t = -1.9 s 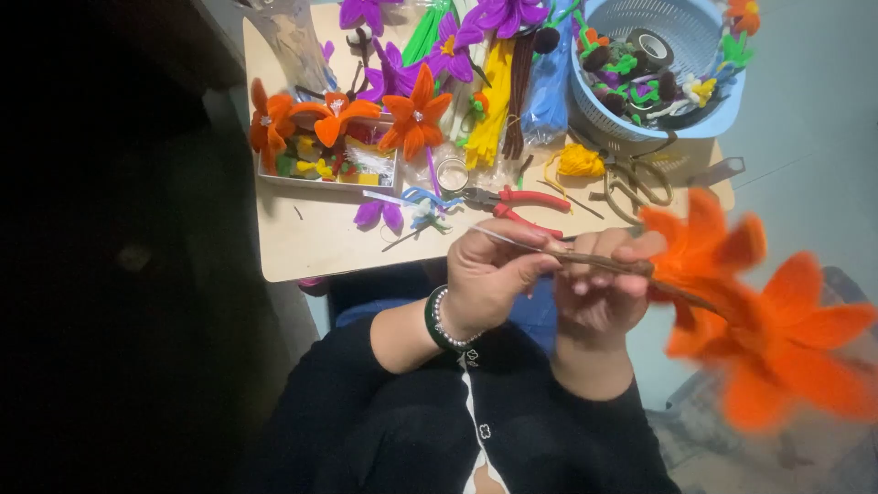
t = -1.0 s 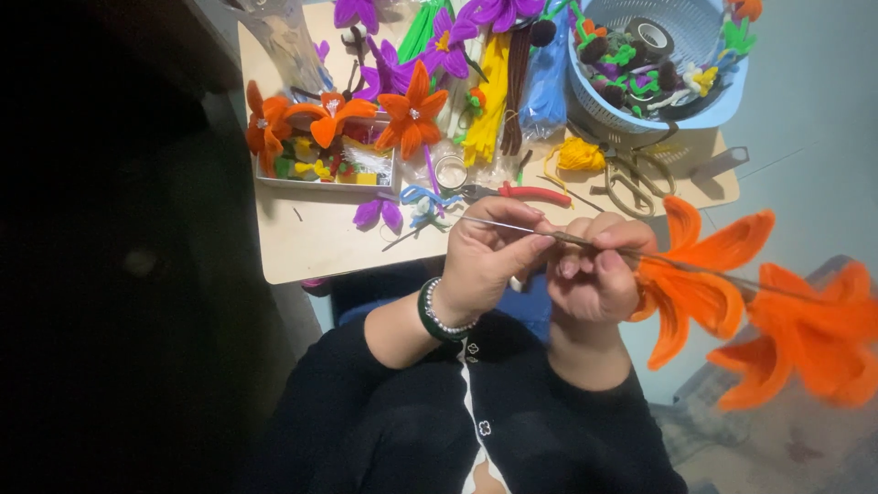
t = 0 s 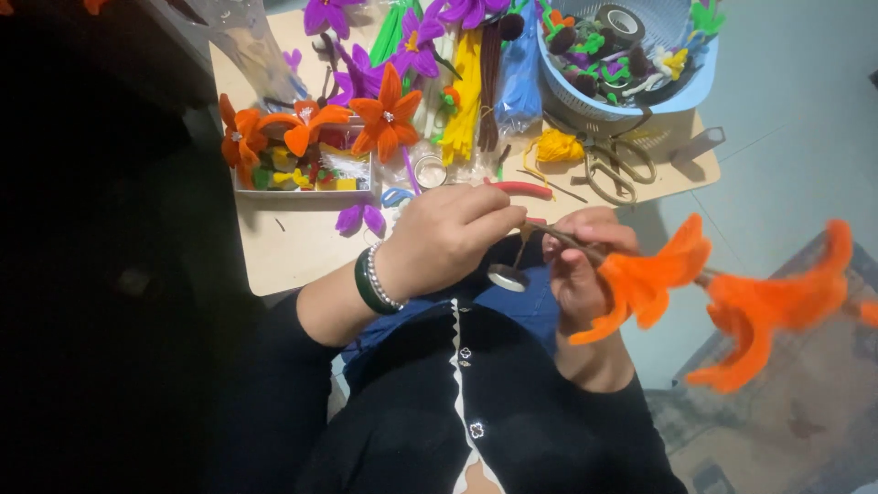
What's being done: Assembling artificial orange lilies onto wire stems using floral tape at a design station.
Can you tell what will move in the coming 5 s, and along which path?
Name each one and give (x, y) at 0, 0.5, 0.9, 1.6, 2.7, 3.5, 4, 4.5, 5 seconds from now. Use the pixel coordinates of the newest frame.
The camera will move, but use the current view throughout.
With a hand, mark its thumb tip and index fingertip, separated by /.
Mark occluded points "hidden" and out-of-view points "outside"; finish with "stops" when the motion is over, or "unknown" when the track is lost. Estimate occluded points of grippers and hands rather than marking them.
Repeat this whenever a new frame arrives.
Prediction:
orange lily stem bunch: (700, 277) (713, 266) (740, 330) (708, 226) (710, 225) (653, 153) (569, 167) (622, 129) (586, 142)
brown floral tape roll: (508, 279) (521, 288) hidden hidden (515, 262) (475, 254) (468, 239) (506, 213) (503, 299)
left hand: (519, 217)/(518, 214) (541, 255)/(558, 243) (549, 259)/(557, 255) (540, 243)/(551, 232) (532, 234)/(542, 229) (502, 214)/(511, 208) (465, 195)/(483, 180) (490, 185)/(494, 163) (466, 187)/(472, 188)
right hand: (570, 257)/(581, 233) (612, 255)/(621, 228) (614, 285)/(604, 270) (566, 257)/(585, 221) (575, 233)/(598, 198) (613, 230)/(612, 220) (575, 181)/(571, 187) (511, 194)/(511, 178) (488, 234)/(492, 235)

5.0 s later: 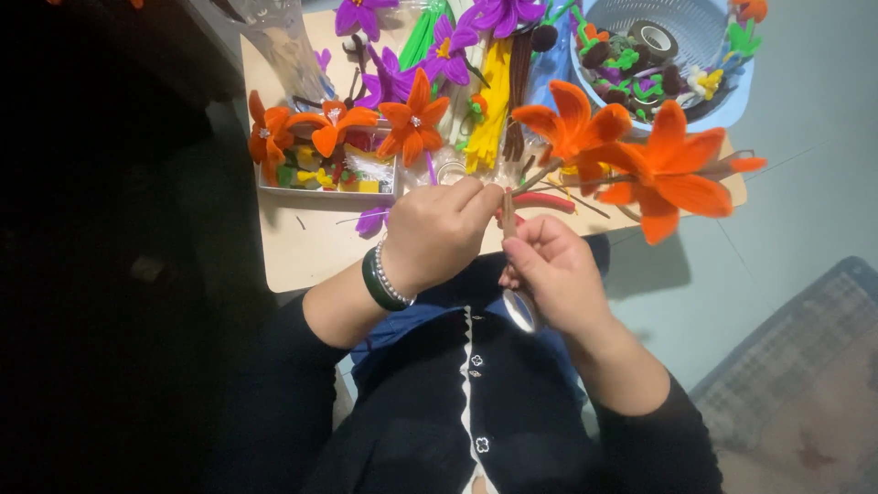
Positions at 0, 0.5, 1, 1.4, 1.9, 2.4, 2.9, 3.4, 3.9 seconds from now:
orange lily stem bunch: (617, 158) (723, 242) (746, 270) (548, 126) (679, 142) (793, 286) (825, 290) (651, 123) (809, 290)
brown floral tape roll: (520, 310) (554, 295) (563, 302) (571, 307) (579, 313) (588, 315) (606, 307) (599, 295) (586, 314)
left hand: (492, 196)/(497, 197) (539, 246)/(545, 238) (550, 253)/(561, 255) (530, 230)/(526, 232) (574, 246)/(582, 231) (611, 275)/(622, 272) (578, 259)/(588, 235) (580, 273)/(591, 272) (581, 270)/(593, 271)
right hand: (508, 243)/(512, 245) (556, 244)/(555, 244) (734, 256)/(613, 231) (574, 253)/(548, 200) (591, 259)/(585, 237) (612, 281)/(616, 244) (647, 254)/(636, 240) (629, 239)/(626, 224) (626, 268)/(624, 234)

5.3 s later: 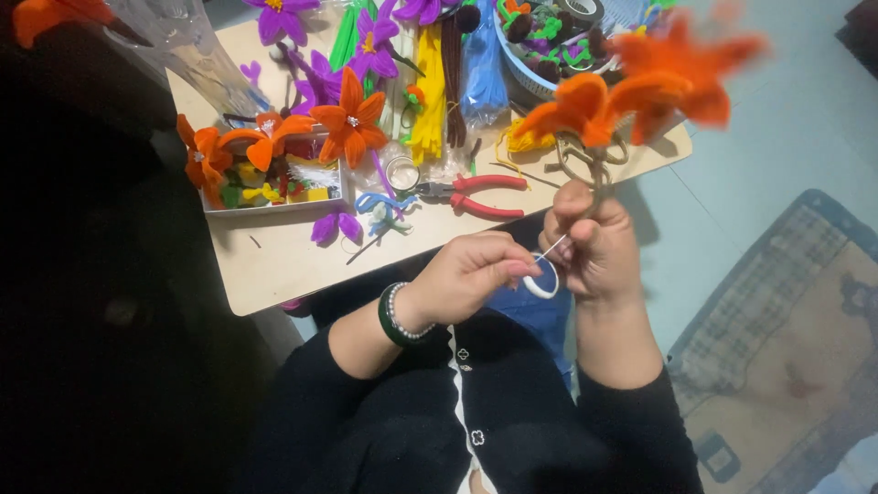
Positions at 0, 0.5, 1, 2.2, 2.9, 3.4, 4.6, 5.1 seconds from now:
orange lily stem bunch: (624, 103) (654, 106) (739, 222) (581, 93) (705, 190) (657, 126) (540, 138) (510, 137)
left hand: (525, 260)/(539, 268) (511, 234)/(530, 240) (517, 223)/(533, 232) (528, 240)/(541, 250) (507, 228)/(520, 244) (515, 263)/(523, 242) (502, 223)/(512, 221) (490, 216)/(509, 209)
right hand: (574, 225)/(561, 213) (560, 214)/(556, 204) (545, 207)/(547, 213) (548, 190)/(552, 197) (526, 221)/(526, 201) (520, 217)/(508, 218) (476, 254)/(476, 276) (470, 261)/(476, 285)

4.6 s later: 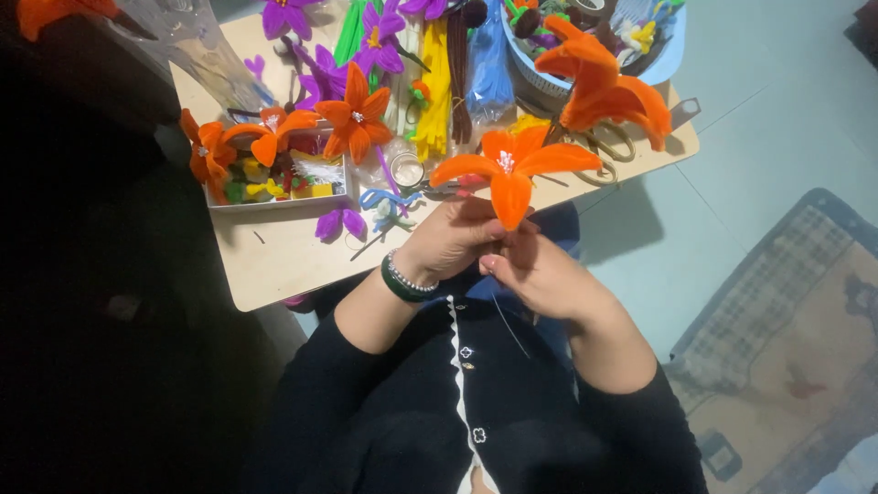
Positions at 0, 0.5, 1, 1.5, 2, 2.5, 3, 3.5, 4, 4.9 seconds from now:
orange lily stem bunch: (549, 137) (519, 136) (530, 152) (510, 145) (522, 131) (573, 136) (579, 133) (620, 191) (672, 220) (637, 244)
brown floral tape roll: hidden hidden hidden hidden hidden hidden hidden (497, 319) (491, 205) (490, 282)
left hand: (510, 222)/(519, 221) (498, 215)/(517, 208) (497, 216)/(489, 184) (503, 216)/(510, 201) (516, 238)/(528, 205) (530, 219)/(545, 209) (505, 197)/(526, 194) (512, 254)/(530, 256) (469, 277)/(464, 261) (505, 254)/(515, 223)
right hand: (483, 253)/(483, 275) (476, 260)/(482, 285) (473, 249)/(476, 259) (482, 253)/(484, 256) (501, 246)/(502, 248) (523, 233)/(521, 241) (490, 264)/(496, 252) (520, 235)/(525, 223) (577, 209)/(583, 206) (570, 236)/(569, 238)

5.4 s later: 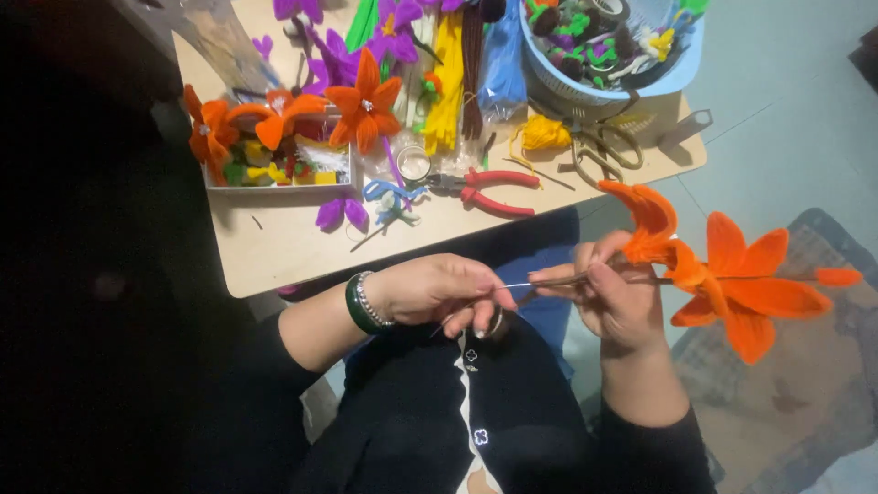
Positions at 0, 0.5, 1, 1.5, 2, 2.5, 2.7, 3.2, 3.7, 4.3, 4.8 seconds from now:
orange lily stem bunch: (672, 268) (683, 273) (673, 265) (674, 245) (656, 207) (668, 239) (675, 271) (653, 292) (586, 265) (588, 290) (629, 287)
brown floral tape roll: (491, 324) (510, 294) (527, 268) (514, 249) (528, 310) (537, 275) (541, 262) (549, 228) (496, 282) (472, 287) (500, 236)
left hand: (491, 283)/(510, 301) (489, 296)/(507, 303) (487, 296)/(498, 305) (506, 264)/(515, 259) (498, 236)/(511, 228) (499, 249)/(511, 247) (519, 264)/(524, 263) (521, 283)/(521, 270) (489, 299)/(496, 298) (507, 324)/(516, 330) (510, 320)/(518, 323)
right hand: (590, 265)/(594, 265) (575, 277)/(576, 272) (563, 278)/(564, 274) (521, 282)/(529, 224) (516, 273)/(513, 269) (543, 275)/(545, 268) (559, 246)/(560, 240) (551, 220)/(561, 217) (515, 324)/(522, 311) (471, 286)/(481, 271) (506, 239)/(513, 216)

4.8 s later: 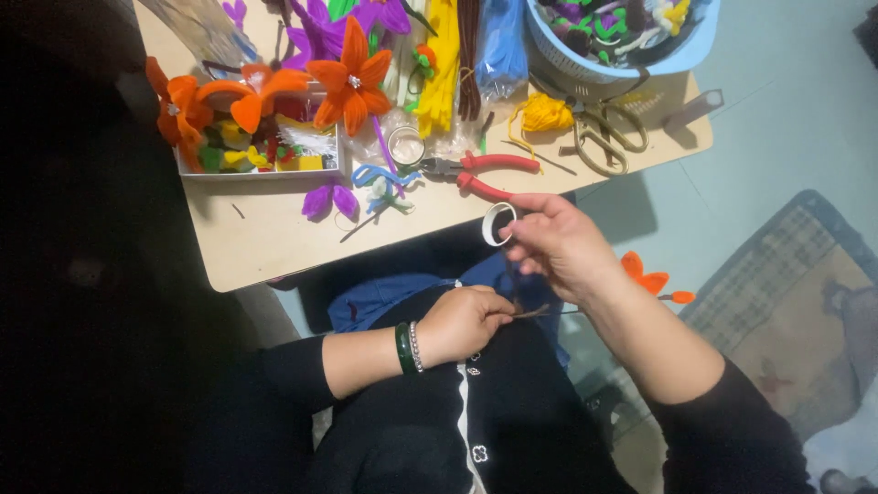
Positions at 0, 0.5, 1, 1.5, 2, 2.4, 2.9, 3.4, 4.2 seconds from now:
orange lily stem bunch: (634, 279) (645, 276) (608, 208) (648, 275) (588, 247) (605, 340) (596, 355) (643, 243) (638, 246)
brown floral tape roll: (501, 224) (518, 215) (522, 350) (539, 320) (505, 232) (551, 240) (628, 255) (743, 276) hidden
left hand: (509, 311)/(516, 313) (507, 305)/(516, 304) (480, 256)/(493, 259) (505, 275)/(508, 273) (487, 247)/(499, 246) (501, 310)/(493, 307) (506, 327)/(495, 317) (494, 267)/(495, 265) (526, 243)/(532, 223)
right hand: (508, 228)/(515, 202) (539, 229)/(537, 184) (564, 357)/(552, 332) (536, 330)/(522, 308) (552, 333)/(534, 327) (535, 268)/(500, 258) (545, 298)/(547, 299) (626, 295)/(623, 298) (540, 276)/(540, 273)

